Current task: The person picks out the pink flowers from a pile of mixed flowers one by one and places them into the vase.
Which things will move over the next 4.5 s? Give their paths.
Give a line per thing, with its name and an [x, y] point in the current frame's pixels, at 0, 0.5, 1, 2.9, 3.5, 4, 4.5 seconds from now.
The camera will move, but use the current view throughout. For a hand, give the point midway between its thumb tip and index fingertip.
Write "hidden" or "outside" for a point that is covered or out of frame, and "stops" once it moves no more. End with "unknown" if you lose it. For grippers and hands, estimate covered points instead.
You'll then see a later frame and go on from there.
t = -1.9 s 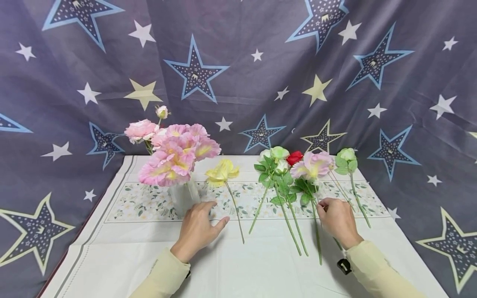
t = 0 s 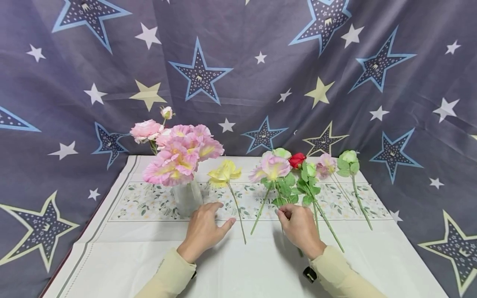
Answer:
pink iris flower: [271, 169] [259, 171] [249, 171] hidden [227, 167] [209, 161] [184, 147]
left hand: [223, 210] [227, 210] [235, 210] unknown
right hand: [271, 211] [262, 213] [253, 215] [250, 211] [257, 208] stops

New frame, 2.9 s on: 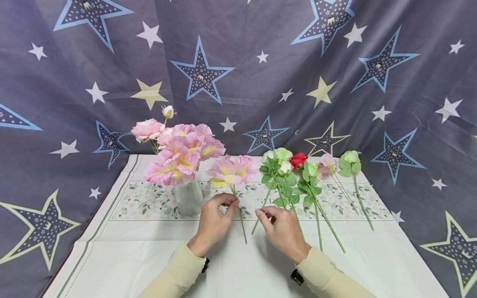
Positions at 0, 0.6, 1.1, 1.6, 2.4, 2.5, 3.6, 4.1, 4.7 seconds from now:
pink iris flower: hidden [228, 167] [210, 161] [185, 147] [181, 148] [182, 149] [186, 152] stops
right hand: [251, 210] [258, 208] [261, 207] [262, 207] [263, 207] [263, 207] [264, 209] stops

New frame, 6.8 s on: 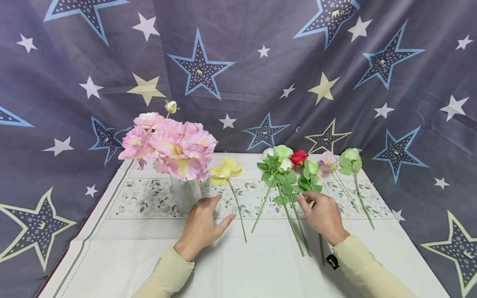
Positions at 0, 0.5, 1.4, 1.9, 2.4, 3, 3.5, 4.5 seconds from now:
pink iris flower: [329, 164] [329, 164] [329, 164] [329, 164] [329, 164] [328, 164] [328, 164] [335, 155]
right hand: [292, 195] [302, 192] [325, 185] [335, 185] [338, 193] [341, 197] [344, 195] [338, 194]

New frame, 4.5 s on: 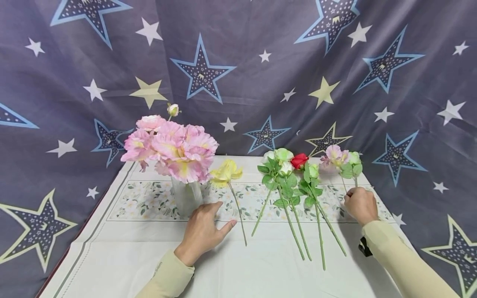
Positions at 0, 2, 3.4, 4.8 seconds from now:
pink iris flower: [335, 158] hidden [255, 166] [236, 175]

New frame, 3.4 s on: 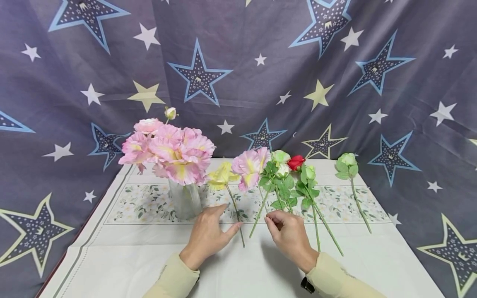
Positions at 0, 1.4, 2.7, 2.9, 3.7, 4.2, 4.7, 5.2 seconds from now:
pink iris flower: [251, 167] [233, 176] [230, 176] [227, 174] [200, 150] [185, 146] [190, 148] [193, 158]
right hand: [260, 218] [246, 228] [257, 217] stops

